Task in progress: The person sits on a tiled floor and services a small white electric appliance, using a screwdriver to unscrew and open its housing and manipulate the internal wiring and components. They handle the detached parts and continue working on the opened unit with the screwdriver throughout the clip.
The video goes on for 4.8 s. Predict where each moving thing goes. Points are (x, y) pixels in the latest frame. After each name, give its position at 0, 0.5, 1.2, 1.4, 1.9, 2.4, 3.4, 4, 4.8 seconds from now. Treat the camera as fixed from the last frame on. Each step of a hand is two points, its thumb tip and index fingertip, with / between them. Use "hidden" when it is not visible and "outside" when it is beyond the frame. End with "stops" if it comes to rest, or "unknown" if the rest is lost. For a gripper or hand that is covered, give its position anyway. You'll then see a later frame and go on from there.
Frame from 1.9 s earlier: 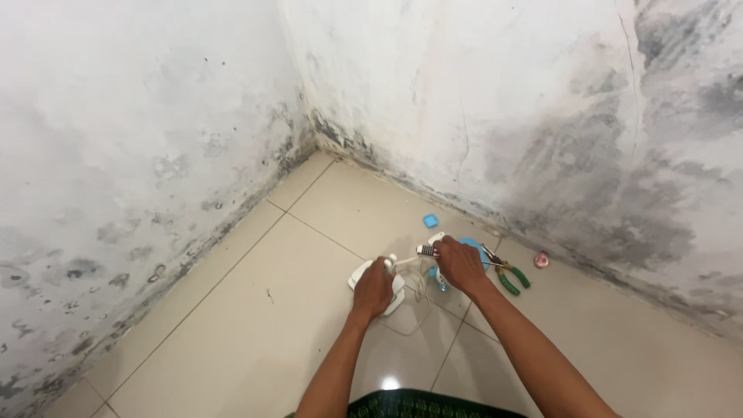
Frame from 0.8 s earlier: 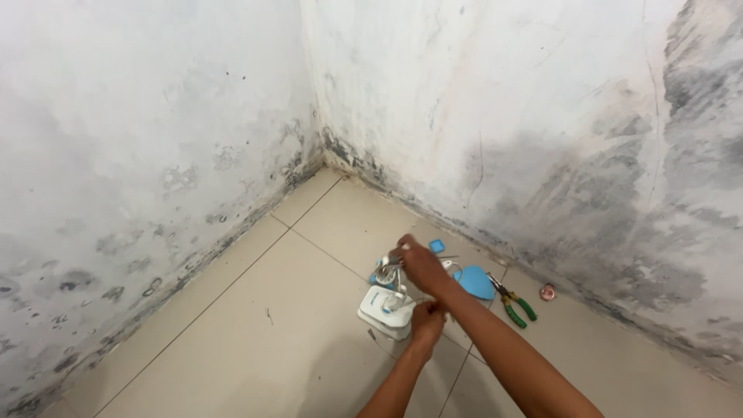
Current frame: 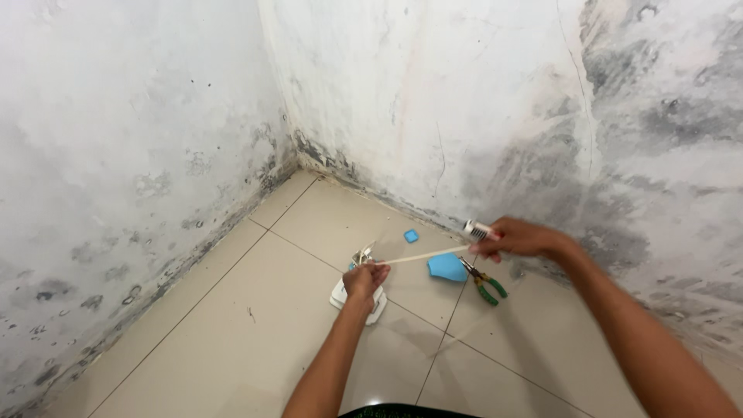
screwdriver with red, black and white handle: (493, 238) (506, 207) (466, 156) (483, 144) (500, 149) (494, 158) (475, 164) (472, 199) (480, 195)
white inline switch with cord: (367, 268) (364, 254) (413, 173) (402, 167) (410, 167) (408, 178) (409, 186) (404, 173) (410, 179)
white oval switch cover: hidden hidden (414, 172) (404, 166) (412, 167) (409, 176) (409, 186) (406, 173) (412, 179)
left hand: (373, 263)/(379, 261) (373, 262)/(368, 281) (407, 188)/(420, 195) (394, 178)/(409, 190) (401, 155)/(412, 186) (399, 162)/(410, 192) (410, 174)/(428, 185) (414, 157)/(426, 164) (410, 157)/(428, 170)
right hand: (470, 251)/(489, 261) (476, 210)/(494, 223) (440, 154)/(447, 170) (449, 137)/(472, 158) (465, 141)/(492, 162) (463, 147)/(486, 168) (483, 167)/(490, 157) (479, 209)/(460, 189) (492, 192)/(476, 197)

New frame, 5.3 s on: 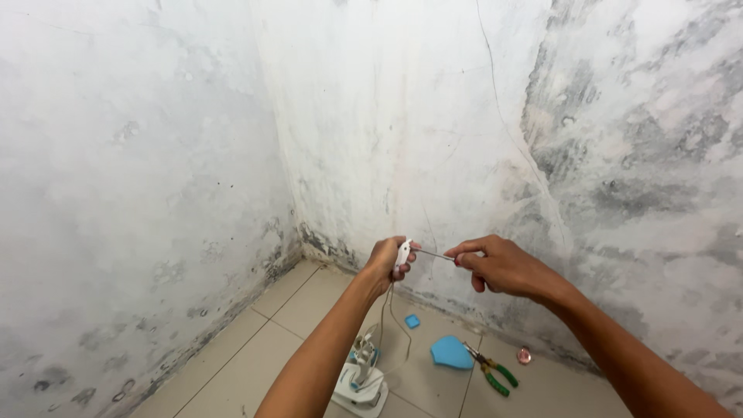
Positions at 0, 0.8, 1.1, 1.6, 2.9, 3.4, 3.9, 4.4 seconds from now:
screwdriver with red, black and white handle: (457, 260) (460, 271) (474, 271) (479, 269) (491, 256) (480, 262) (475, 274) (472, 276)
white inline switch with cord: (402, 253) (406, 257) (417, 265) (419, 267) (465, 256) (454, 260) (412, 262) (416, 268)
white oval switch cover: (403, 253) (407, 257) (418, 265) (421, 267) hidden hidden (413, 262) (417, 268)
left hand: (402, 240)/(417, 248) (401, 240)/(421, 256) (416, 245)/(440, 260) (420, 246)/(438, 255) (428, 260)/(437, 265) (448, 252)/(457, 265) (408, 250)/(425, 255) (413, 256)/(431, 262)
right hand: (463, 258)/(451, 260) (468, 271)/(455, 272) (482, 272)/(469, 272) (485, 269)/(480, 271) (477, 260)/(479, 272) (462, 273)/(465, 268) (474, 280)/(467, 273) (470, 280)/(467, 279)

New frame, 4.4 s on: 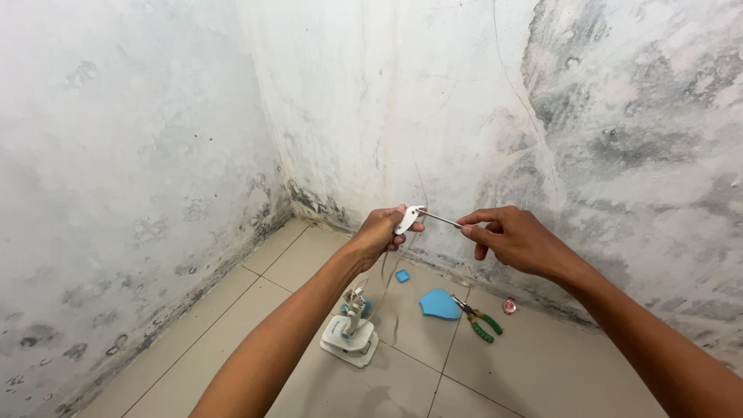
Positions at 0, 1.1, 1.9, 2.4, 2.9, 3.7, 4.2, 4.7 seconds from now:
screwdriver with red, black and white handle: (464, 226) (465, 232) (469, 225) (469, 229) (473, 231) (477, 221) (437, 222) (423, 212)
white inline switch with cord: (406, 221) (417, 223) (417, 218) (414, 223) (411, 225) (421, 228) (415, 236) (402, 218)
white oval switch cover: (407, 221) (418, 223) (419, 218) (417, 223) (415, 226) (426, 229) (419, 234) (406, 219)
left hand: (403, 208)/(422, 215) (415, 216)/(428, 218) (415, 208)/(428, 211) (412, 209)/(427, 213) (415, 209)/(421, 218) (425, 215)/(425, 217) (419, 227)/(416, 226) (405, 208)/(401, 208)
right hand: (463, 230)/(459, 230) (467, 234)/(462, 235) (464, 231)/(500, 251) (459, 236)/(492, 250) (461, 242)/(489, 240) (453, 233)/(471, 244) (417, 238)/(415, 221) (403, 226)/(402, 213)

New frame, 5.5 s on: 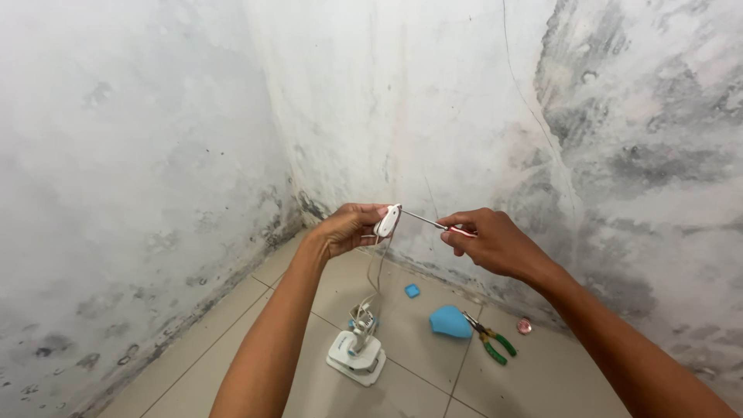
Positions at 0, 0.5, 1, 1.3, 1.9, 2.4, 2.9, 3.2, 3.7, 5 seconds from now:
screwdriver with red, black and white handle: (449, 229) (453, 237) (449, 243) (448, 244) (445, 243) (456, 245) (457, 241) (455, 242) (465, 231) (443, 237)
white inline switch with cord: (387, 222) (392, 229) (388, 232) (390, 234) (386, 234) (392, 237) (395, 233) (393, 238) (395, 235) (398, 242)
white oval switch cover: (390, 221) (392, 229) (389, 233) (390, 234) (387, 234) (394, 237) (397, 234) (396, 238) (400, 234) (427, 243)
left hand: (386, 210)/(397, 212) (391, 218)/(402, 219) (388, 220)/(399, 223) (391, 223)/(400, 226) (389, 226)/(395, 226) (395, 228)/(402, 227) (398, 224)/(404, 223) (396, 228)/(403, 228) (398, 222)/(403, 222) (395, 230)/(412, 228)
right hand: (447, 236)/(441, 228) (451, 242)/(447, 237) (445, 250)/(439, 242) (444, 252)/(440, 242) (441, 246)/(444, 234) (450, 257)/(464, 235) (453, 250)/(476, 242) (453, 250)/(469, 249) (443, 236)/(454, 242) (431, 245)/(430, 241)

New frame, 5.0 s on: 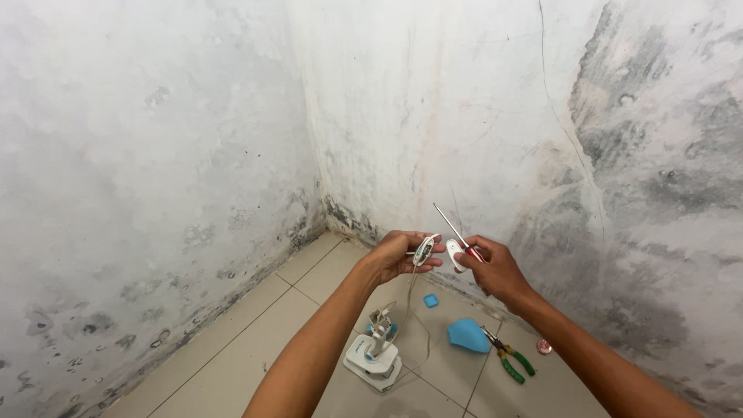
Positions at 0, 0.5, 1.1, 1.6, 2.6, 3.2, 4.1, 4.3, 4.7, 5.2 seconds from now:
screwdriver with red, black and white handle: (469, 250) (479, 282) (457, 362) (473, 358) (480, 221) (456, 236) (478, 244) (478, 242) (473, 242) (478, 244)
white inline switch with cord: (424, 251) (406, 254) (409, 264) (404, 269) (420, 248) (413, 247) (446, 244) (444, 244) (439, 241) (445, 242)
white oval switch cover: (455, 254) (471, 291) (450, 368) (460, 362) (470, 367) stops
left hand: (421, 239)/(438, 238) (415, 237)/(422, 244) (415, 247)/(421, 253) (411, 253)/(418, 258) (417, 237)/(439, 242) (419, 232)/(429, 236) (450, 228)/(453, 226) (447, 226)/(454, 226) (440, 223)/(449, 223) (440, 226)/(452, 223)
right hand: (457, 257)/(455, 253) (477, 295)/(476, 294) (444, 364)/(448, 358) (461, 355)/(466, 351) (459, 223)/(459, 223) (438, 242)/(436, 246) (452, 237)/(453, 252) (453, 238)/(453, 244) (450, 236)/(450, 243) (457, 238)/(454, 242)

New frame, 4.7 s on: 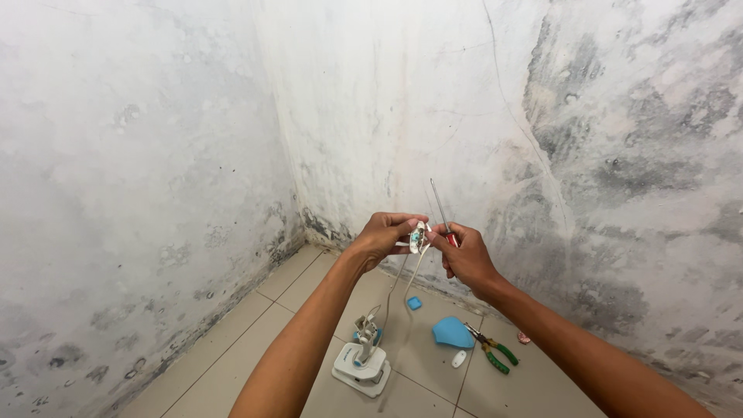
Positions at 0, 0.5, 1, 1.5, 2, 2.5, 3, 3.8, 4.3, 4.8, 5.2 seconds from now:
white inline switch with cord: (418, 238) (424, 238) (422, 239) (425, 241) (425, 232) (424, 234) (425, 233) (426, 236) (425, 233) (402, 230) (402, 232)
left hand: (417, 221)/(426, 221) (418, 223)/(429, 220) (421, 224)/(429, 220) (426, 227)/(430, 220) (425, 222)/(426, 213) (420, 234)/(426, 211) (420, 234)/(426, 207) (420, 234)/(423, 213) (419, 234)/(423, 211) (398, 232)/(403, 207) (401, 237)/(406, 210)
right hand: (428, 231)/(428, 239) (435, 232)/(432, 238) (435, 237)/(432, 238) (436, 238)/(433, 235) (432, 246)/(437, 244) (437, 241)/(436, 246) (439, 236)/(437, 241) (438, 239)/(435, 245) (442, 234)/(440, 244) (456, 241)/(441, 220) (454, 240)/(454, 237)

